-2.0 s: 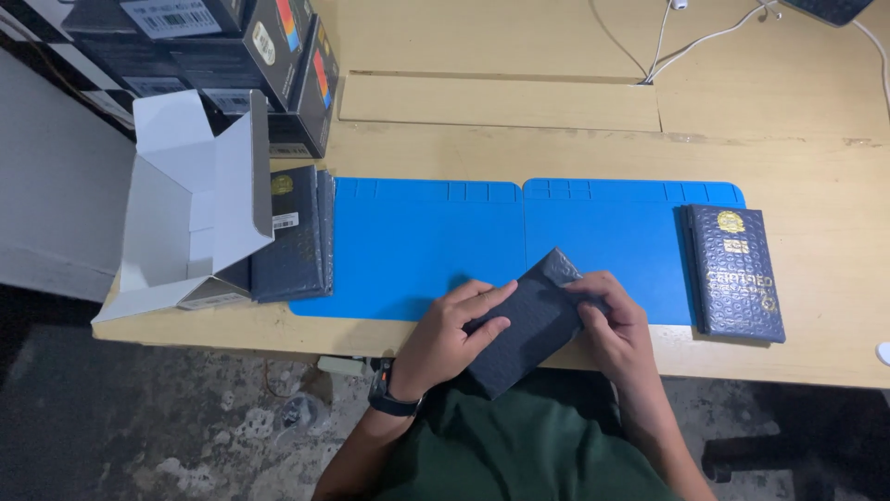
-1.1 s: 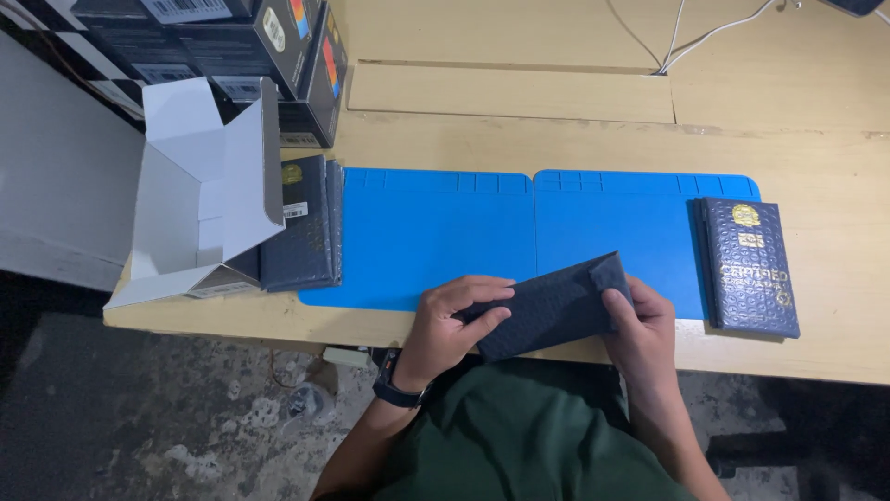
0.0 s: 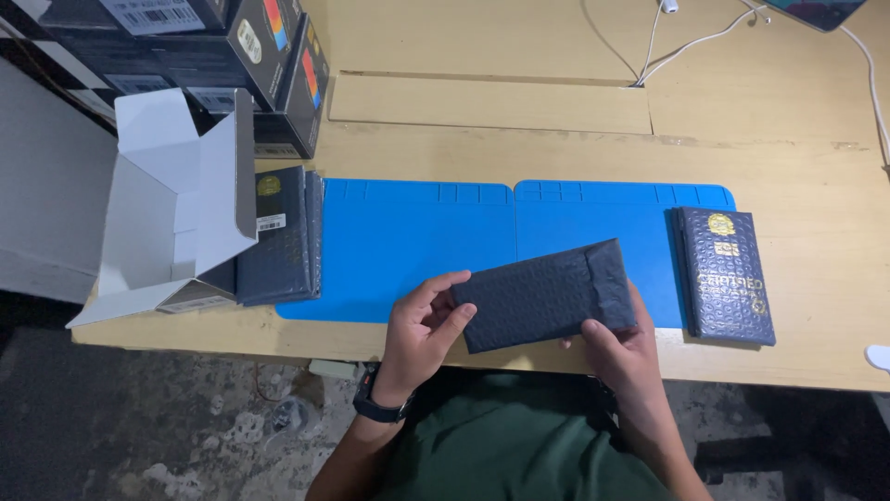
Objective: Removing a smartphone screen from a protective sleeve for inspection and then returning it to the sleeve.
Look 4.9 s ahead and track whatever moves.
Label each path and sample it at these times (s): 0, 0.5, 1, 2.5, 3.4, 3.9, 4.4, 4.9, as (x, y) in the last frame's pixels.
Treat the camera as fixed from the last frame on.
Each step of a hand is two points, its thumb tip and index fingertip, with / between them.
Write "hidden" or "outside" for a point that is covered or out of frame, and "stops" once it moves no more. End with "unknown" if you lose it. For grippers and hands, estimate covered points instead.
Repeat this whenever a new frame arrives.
dark padded sleeve with gold print: (544, 295) (546, 299) (553, 301) (571, 297) (579, 295) (577, 300) (721, 272) (740, 273)
left hand: (471, 309)/(468, 277) (469, 308)/(470, 277) (472, 314)/(482, 280) (477, 325)/(499, 268) (520, 342)/(525, 303) (525, 358)/(526, 303) (528, 367)/(528, 338) (529, 359)/(532, 343)
right hand: (578, 330)/(593, 275) (581, 338)/(607, 273) (588, 338)/(585, 284) (586, 339)/(582, 298) (599, 317)/(598, 285) (631, 301)/(627, 262) (716, 301)/(776, 231) (698, 286)/(754, 236)

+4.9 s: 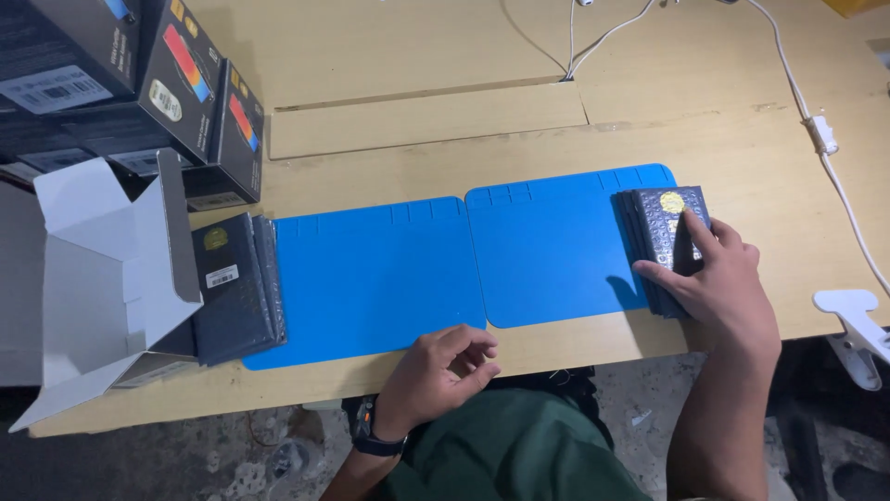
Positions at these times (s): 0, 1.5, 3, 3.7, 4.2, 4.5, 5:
dark padded sleeve with gold print: (677, 248) (672, 308) stops
dark padded sleeve with barcode label: (228, 288) (386, 260) (452, 339) (441, 341) (449, 347) stops
left hand: (495, 368)/(495, 351) (399, 316)/(405, 284) (375, 350)/(395, 345) (398, 366)/(376, 311) (407, 371)/(387, 314) stops
right hand: (644, 266)/(688, 209) (617, 404)/(605, 388) (528, 360)/(532, 332) (517, 348)/(514, 343) (554, 330)/(567, 336) (563, 324)/(536, 338) (533, 331)/(530, 330)

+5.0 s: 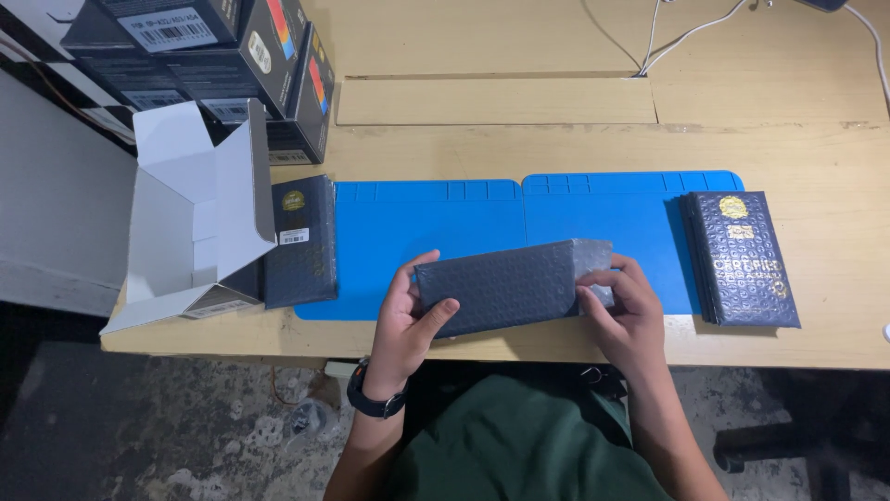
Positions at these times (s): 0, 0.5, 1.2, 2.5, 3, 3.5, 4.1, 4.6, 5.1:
dark padded sleeve with barcode label: (503, 289) (509, 287) (508, 293) (488, 268) stops
black smartphone screen with protective film: hidden hidden (593, 291) (715, 271) (560, 289) (555, 280) (559, 288) (556, 282) (527, 258)
left hand: (452, 303)/(435, 253) (499, 332)/(455, 243) (479, 324)/(458, 257) (494, 310)/(449, 246) (490, 326)/(494, 320) (501, 337)/(502, 297) (501, 336)/(501, 304) (497, 331)/(498, 298) (453, 292)/(442, 260)
right hand: (582, 287)/(580, 286) (587, 288)/(578, 283) (587, 293)/(584, 297) (797, 289)/(754, 252) (628, 282)/(617, 283) (640, 278)/(639, 263) (644, 288)/(649, 280) (625, 294)/(628, 288) (595, 311)/(592, 311)

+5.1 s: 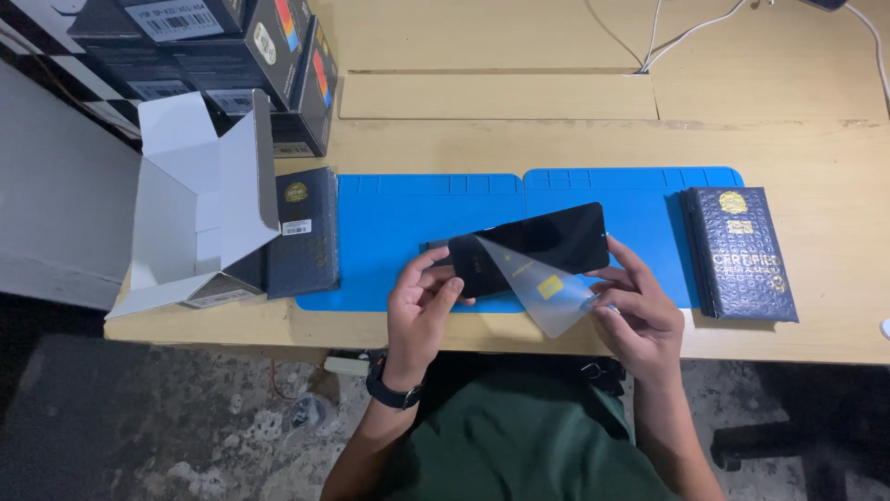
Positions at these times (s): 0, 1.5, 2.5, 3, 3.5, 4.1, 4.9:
black smartphone screen with protective film: (530, 250) (528, 252) (529, 252) (529, 259) (531, 273) (525, 297) (541, 303)
left hand: (456, 284)/(445, 252) (451, 283)/(445, 248) (455, 284)/(449, 248) (454, 284)/(442, 248) (452, 289)/(446, 247) (449, 292)/(463, 269) (451, 291)/(465, 285)
right hand: (597, 304)/(594, 304) (615, 304)/(606, 307) (619, 297)/(612, 303) (625, 288)/(626, 279) (618, 295)/(614, 297) (615, 318)/(610, 318) (634, 296)/(627, 304)

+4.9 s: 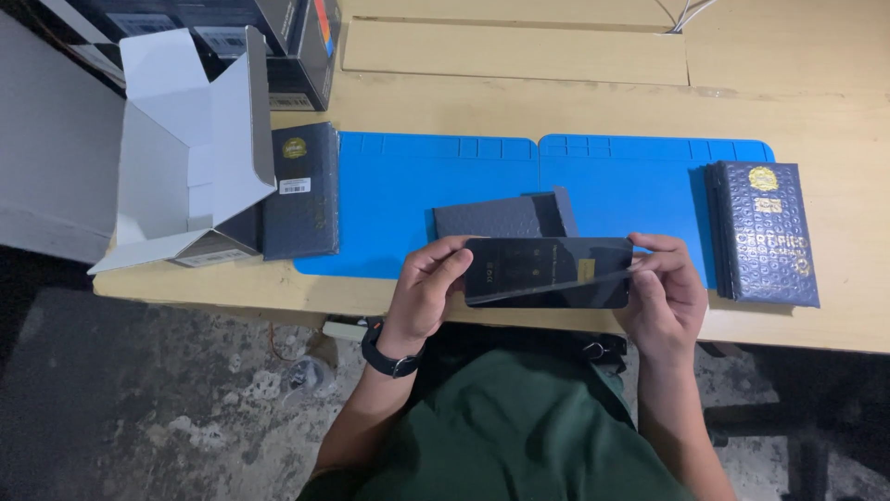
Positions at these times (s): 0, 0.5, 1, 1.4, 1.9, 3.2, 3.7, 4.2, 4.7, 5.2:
black smartphone screen with protective film: (548, 273) (550, 275) (553, 272) (556, 274) (557, 270) (534, 214) (511, 206) (542, 227) (562, 266) (559, 252)
left hand: (454, 256)/(469, 250) (460, 254)/(475, 247) (460, 252)/(475, 247) (476, 254)/(491, 247) (483, 259)/(499, 252) (485, 279)/(465, 252) (482, 280)/(459, 233) (504, 293)/(496, 246) (515, 319)/(525, 264) (511, 311)/(520, 256)
right hand: (647, 269)/(639, 277) (654, 265)/(650, 269) (654, 265)/(652, 270) (660, 262)/(658, 268) (668, 269)/(664, 278) (551, 298)/(545, 211) (562, 264)/(552, 216) (555, 263)/(533, 243) (629, 243)/(608, 231) (663, 240)/(611, 212)

